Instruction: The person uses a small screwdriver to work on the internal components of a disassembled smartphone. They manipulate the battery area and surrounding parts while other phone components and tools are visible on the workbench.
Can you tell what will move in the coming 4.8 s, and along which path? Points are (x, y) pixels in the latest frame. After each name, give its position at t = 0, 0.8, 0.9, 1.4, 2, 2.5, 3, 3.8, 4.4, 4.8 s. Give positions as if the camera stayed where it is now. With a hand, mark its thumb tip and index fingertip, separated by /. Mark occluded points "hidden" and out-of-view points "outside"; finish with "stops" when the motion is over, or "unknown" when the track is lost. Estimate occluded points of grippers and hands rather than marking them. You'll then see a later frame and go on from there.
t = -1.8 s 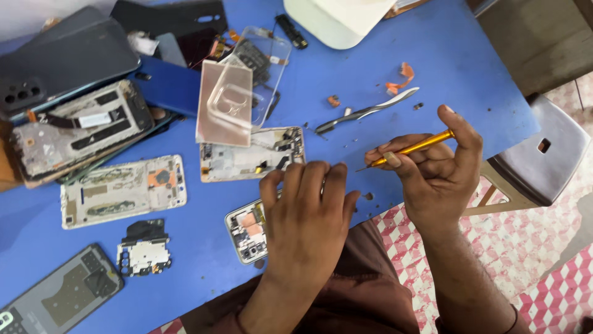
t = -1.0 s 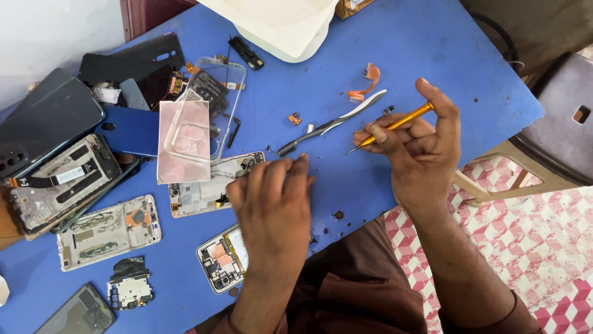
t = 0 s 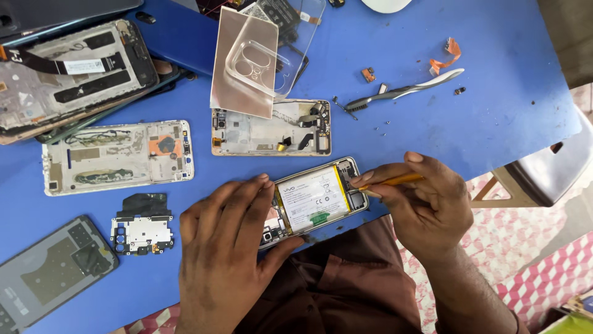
small orange screwdriver: (394, 181) (372, 183) (371, 183) (372, 185) (370, 180) (360, 185) (362, 188) (362, 177) stops
right hand: (380, 184)/(412, 151) (361, 181)/(384, 153) (365, 182)/(385, 156) (356, 187)/(380, 159) (370, 183)/(383, 161) (359, 192)/(367, 172) (356, 184)/(359, 169) (349, 186)/(356, 158) (354, 183)/(359, 152) (352, 191)/(356, 158)

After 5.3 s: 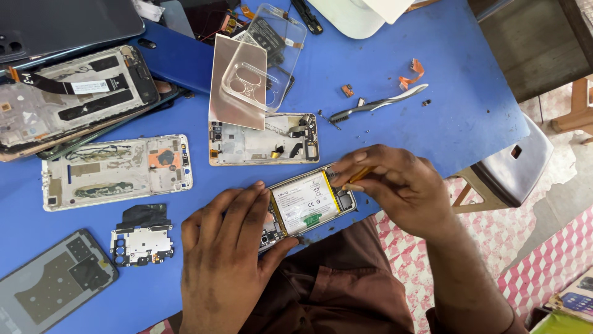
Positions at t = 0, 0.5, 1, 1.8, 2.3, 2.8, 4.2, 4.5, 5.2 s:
small orange screwdriver: (359, 174) (360, 171) (355, 180) (364, 179) (362, 180) (369, 171) (413, 138) (425, 140) (466, 138)
opened smartphone with white battery: (300, 204) (300, 204) (300, 205) (302, 206) (299, 206) (303, 207) (310, 202) (319, 199) (352, 172)
left hand: (294, 242)/(262, 194) (294, 242)/(261, 194) (294, 242)/(262, 194) (296, 243)/(263, 194) (297, 247)/(252, 183) (288, 251)/(257, 185) (290, 252)/(282, 185) (298, 246)/(302, 196) (326, 176)/(319, 180)
right hand: (354, 185)/(354, 159) (352, 190)/(359, 155) (350, 188)/(350, 167) (356, 182)/(369, 157) (362, 187)/(364, 156) (358, 182)/(371, 146) (403, 141)/(430, 103) (426, 134)/(437, 101) (456, 140)/(457, 117)

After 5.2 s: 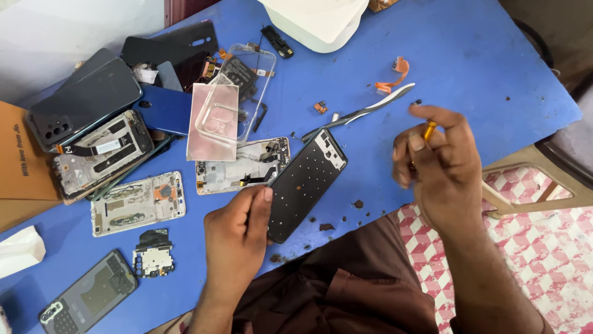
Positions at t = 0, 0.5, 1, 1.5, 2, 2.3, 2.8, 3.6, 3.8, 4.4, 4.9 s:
small orange screwdriver: (425, 137) (373, 151) (329, 163) (308, 145) (328, 138) (337, 144) (336, 158) (369, 187) (371, 182) (378, 172) (422, 130)
opened smartphone with white battery: (302, 186) (298, 181) (296, 179) (286, 183) (307, 153) (313, 155) (296, 175) (292, 175) (293, 172) (284, 170) (252, 160)
left hand: (268, 193)/(271, 195) (259, 184)/(278, 190) (257, 188)/(280, 189) (241, 202)/(252, 188) (177, 231)/(202, 208) (141, 244)/(183, 213) (295, 237)/(247, 162) (299, 208)/(258, 156) (301, 209)/(255, 155) (296, 200)/(248, 153) (263, 202)/(224, 166)
right hand: (413, 141)/(411, 116) (355, 165)/(334, 144) (330, 204)/(304, 142) (324, 201)/(286, 138) (321, 178)/(303, 123) (324, 180)/(314, 124) (325, 195)/(315, 138) (370, 168)/(353, 145) (367, 161)/(344, 137) (371, 144)/(353, 127) (408, 109)/(413, 83)

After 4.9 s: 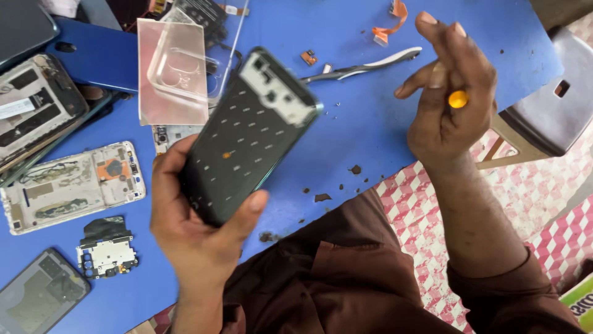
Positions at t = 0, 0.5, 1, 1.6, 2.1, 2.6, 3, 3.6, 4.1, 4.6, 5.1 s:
small orange screwdriver: (457, 98) (452, 82) (417, 93) (425, 90) (423, 76) (355, 169) (345, 168) (335, 168) (339, 179) (339, 167) (311, 188)
opened smartphone with white battery: (246, 139) (184, 229) (189, 257) (207, 252) (246, 236) (265, 226) (261, 215) (250, 218) (250, 218) (250, 218) (252, 212)
left hand: (264, 194)/(202, 147) (135, 285)/(211, 215) (133, 269)/(229, 266) (160, 262)/(233, 267) (230, 236)/(241, 258) (268, 294)/(231, 227) (257, 278)/(223, 227) outside/(245, 323) outside/(213, 328) outside/(197, 302) (235, 255)/(197, 227)
right hand: (439, 73)/(455, 39) (494, 44)/(446, 38) (441, 52)/(401, 51) (447, 46)/(411, 41) (453, 46)/(418, 35) (361, 179)/(356, 165) (342, 183)/(357, 139) (312, 182)/(329, 156) (319, 182)/(333, 185) (315, 177)/(344, 144) (302, 196)/(311, 153)

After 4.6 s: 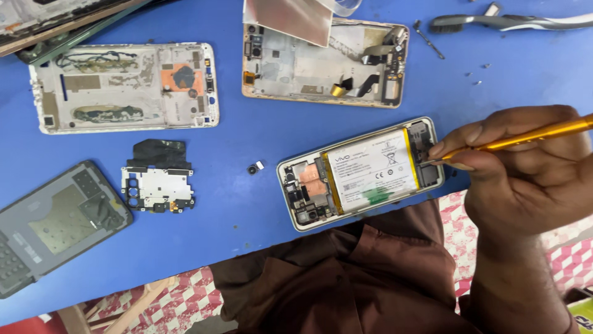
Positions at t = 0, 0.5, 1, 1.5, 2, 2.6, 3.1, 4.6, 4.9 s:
small orange screwdriver: (514, 141) (484, 160) (492, 148) (473, 152) (468, 155) (454, 154) (467, 151) (473, 151) (492, 146)
left hand: (302, 313)/(283, 269) (321, 216)/(292, 171) (328, 212)/(294, 153) (329, 222)/(293, 146) (325, 224)/(291, 151) (320, 226)/(288, 152) (320, 220)/(287, 152) (326, 219)/(292, 151) (328, 217)/(295, 151)
right hand: (465, 146)/(533, 111) (437, 165)/(550, 110) (457, 144)/(555, 108) (466, 164)/(508, 119) (446, 176)/(499, 141) (443, 169)/(474, 141) (461, 164)/(481, 127) (440, 169)/(474, 127) (452, 164)/(491, 117)

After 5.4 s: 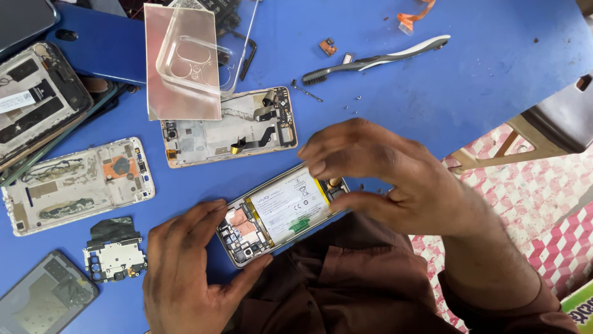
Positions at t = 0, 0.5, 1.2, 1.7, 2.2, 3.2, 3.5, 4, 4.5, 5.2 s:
small orange screwdriver: (335, 181) (338, 178) (353, 183) (348, 186) (344, 185) (351, 177) (352, 178) (346, 188) (341, 199) (346, 175)
opened smartphone with white battery: (283, 210) (285, 210) (281, 213) (274, 218) (274, 219) (277, 216) (276, 217) (277, 216) stops
right hand: (326, 197)/(322, 162) (332, 195)/(338, 155) (350, 185)/(356, 162) (337, 183)/(340, 151) (335, 198)/(338, 156) (334, 184)/(338, 146) (332, 183)/(335, 147) (319, 210)/(316, 201) (330, 205)/(329, 186) (333, 182)/(344, 146)

